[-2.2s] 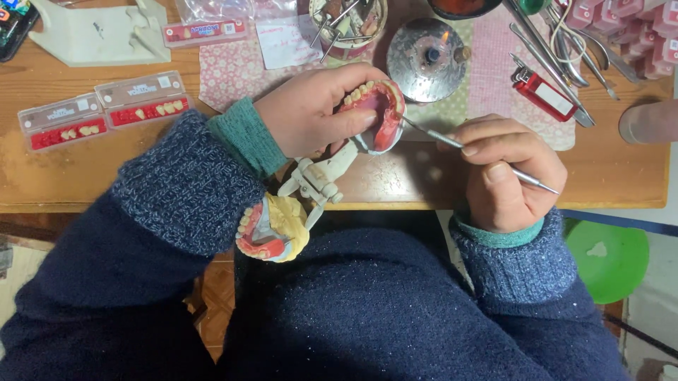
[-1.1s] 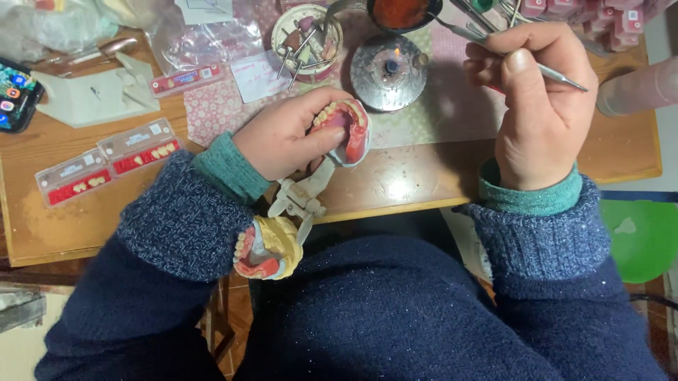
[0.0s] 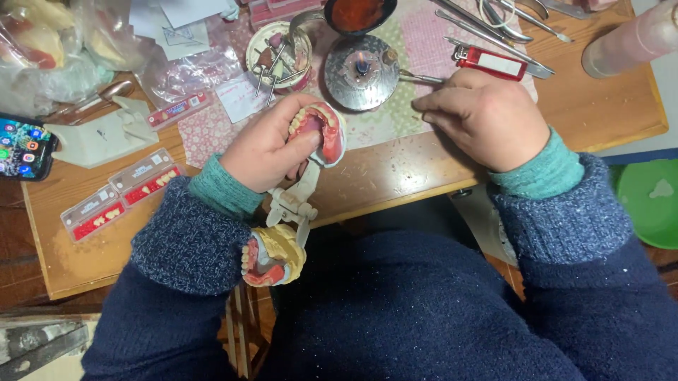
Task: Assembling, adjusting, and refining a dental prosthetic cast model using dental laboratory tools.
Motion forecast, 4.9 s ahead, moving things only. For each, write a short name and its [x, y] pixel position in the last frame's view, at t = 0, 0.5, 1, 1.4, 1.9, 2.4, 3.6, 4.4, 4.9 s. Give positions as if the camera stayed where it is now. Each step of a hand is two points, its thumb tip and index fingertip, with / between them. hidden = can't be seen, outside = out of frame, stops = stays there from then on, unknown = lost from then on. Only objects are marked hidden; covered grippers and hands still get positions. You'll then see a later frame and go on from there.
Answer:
dental articulator with denture casts: [296, 197] [298, 196] [299, 197] [298, 195] [285, 155] [295, 125] [277, 148] [277, 157] [278, 158]
left hand: [317, 137]/[323, 107] [320, 138]/[325, 111] [321, 139]/[325, 111] [318, 135]/[322, 110] [246, 102]/[220, 70] [260, 108]/[207, 86] [286, 127]/[222, 116] [302, 145]/[232, 140] [310, 148]/[233, 141]
right hand: [431, 114]/[425, 102] [425, 128]/[414, 112] [431, 124]/[426, 109] [429, 122]/[433, 114] [436, 116]/[444, 112] [370, 108]/[373, 97] [286, 140]/[284, 110] [305, 154]/[316, 149] [308, 157]/[317, 149]

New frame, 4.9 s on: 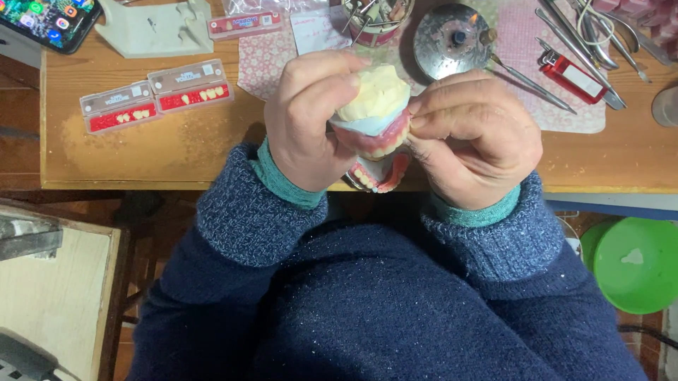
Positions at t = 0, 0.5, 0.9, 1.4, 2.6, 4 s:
left hand: [404, 120]/[348, 82] [402, 120]/[347, 81] [402, 119]/[347, 80] [400, 119]/[343, 72] [393, 111]/[341, 68] [396, 119]/[345, 71]
right hand: [404, 130]/[422, 124] [406, 132]/[421, 125] [406, 131]/[421, 123] [398, 125]/[422, 111] [400, 122]/[417, 106] [399, 126]/[419, 125]

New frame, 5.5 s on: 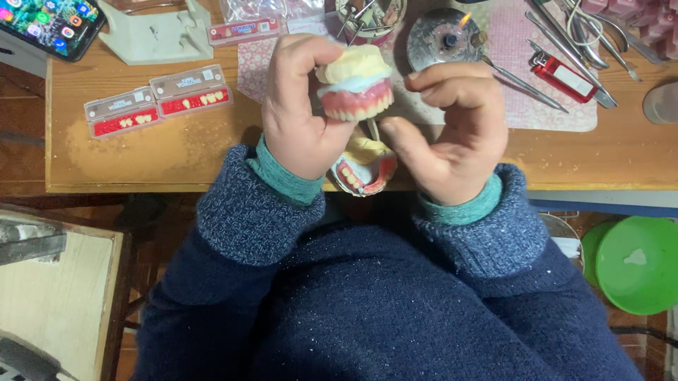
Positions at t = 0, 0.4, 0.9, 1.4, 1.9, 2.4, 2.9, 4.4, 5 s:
dental articulator with denture casts: [358, 114] [337, 98] [336, 91] [340, 91] [336, 96] [360, 108] [386, 117] [384, 126] [384, 125]
left hand: [366, 95]/[331, 55] [324, 53]/[299, 18] [321, 30]/outside [325, 34]/outside [323, 35]/[302, 5] [349, 67]/[342, 5] [390, 197]/[394, 69] [403, 141]/[393, 87] [410, 146]/[395, 86]
right hand: [391, 117]/[433, 103] [433, 114]/[422, 74] [512, 51]/[499, 37] unknown

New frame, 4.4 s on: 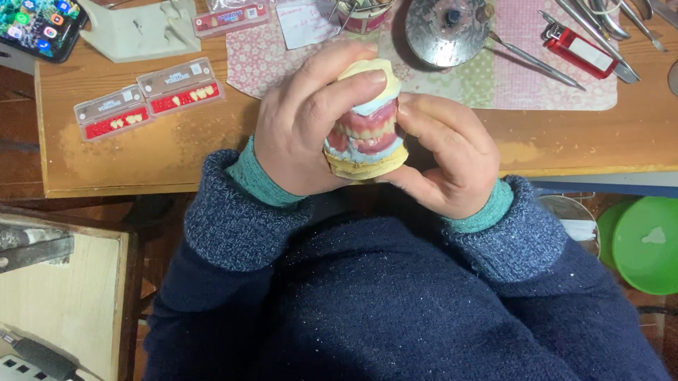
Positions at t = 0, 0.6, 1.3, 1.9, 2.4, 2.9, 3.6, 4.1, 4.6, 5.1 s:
dental articulator with denture casts: [366, 122] [365, 121] [359, 117] [359, 121] [359, 120] [357, 109] [358, 108] [352, 91] [350, 83] [358, 92]
metal wax spatula: [536, 62] [536, 62] [536, 62] [536, 62] [536, 62] [514, 65] [561, 47] [530, 35] [526, 36] outside
left hand: [387, 136]/[367, 82] [395, 140]/[369, 81] [389, 148]/[363, 78] [389, 151]/[365, 83] [390, 152]/[366, 79] [372, 141]/[356, 61] [357, 150]/[351, 56] [372, 157]/[312, 56] [380, 142]/[303, 50] [380, 150]/[315, 56]
right hand: [376, 171]/[402, 110] [377, 168]/[402, 110] [400, 116]/[412, 114] [396, 116]/[410, 112] [397, 115]/[410, 113] [532, 84]/[536, 86] [527, 46]/[520, 37] [554, 22]/[515, 20] [567, 21]/[523, 22] outside

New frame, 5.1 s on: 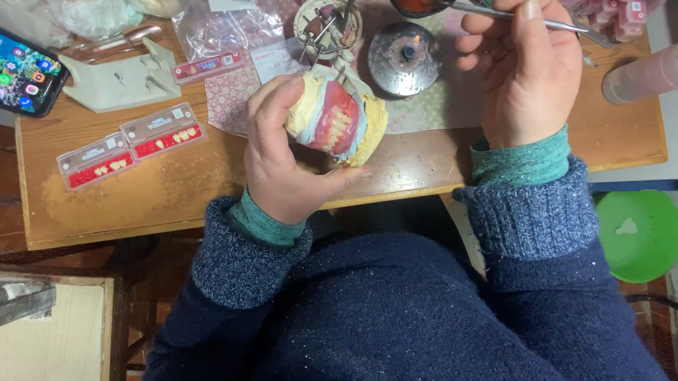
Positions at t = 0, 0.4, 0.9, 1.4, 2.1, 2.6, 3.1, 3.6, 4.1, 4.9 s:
metal wax spatula: [514, 16] [488, 46] [452, 111] [445, 123] [487, 59] [495, 63] [498, 62] [496, 63] [496, 64] [469, 132]
left hand: [362, 166]/[294, 86] [366, 168]/[294, 87] [366, 169]/[297, 94] [367, 171]/[301, 95] [360, 155]/[295, 87] [361, 158]/[301, 88] [356, 158]/[301, 90] [358, 161]/[303, 89] [358, 159]/[303, 90] [366, 158]/[305, 95]
right hand: [539, 11]/[506, 17] [525, 34]/[492, 40] [502, 97]/[468, 115] [474, 120]/[454, 124] [507, 46]/[482, 53] [509, 49]/[482, 53] [513, 55]/[484, 54] [511, 56]/[484, 55] [514, 55]/[483, 58] [468, 128]/[454, 122]

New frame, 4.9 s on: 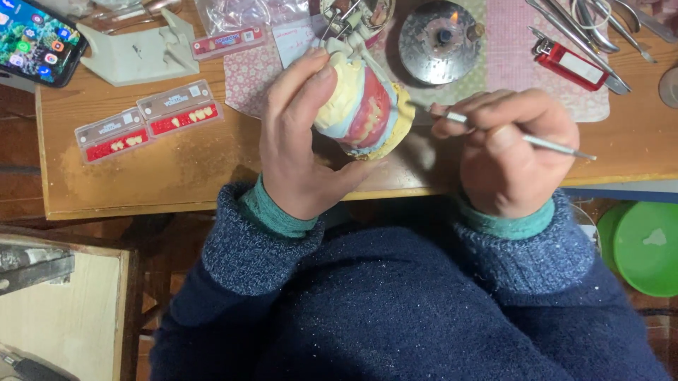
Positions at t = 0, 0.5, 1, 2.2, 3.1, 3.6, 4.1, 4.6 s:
metal wax spatula: [500, 130] [470, 145] [468, 145] [585, 9] [470, 126] [469, 132] [462, 154] [463, 152]
left hand: [382, 150]/[324, 81] [386, 153]/[326, 85] [387, 159]/[327, 83] [387, 166]/[324, 77] [388, 172]/[320, 81] stops
right hand: [498, 125]/[482, 118] [469, 151]/[452, 138] [468, 148]/[452, 136] outside/[559, 8] [513, 116]/[468, 124] [501, 130]/[464, 132] [482, 163]/[453, 155] [479, 167]/[457, 152]

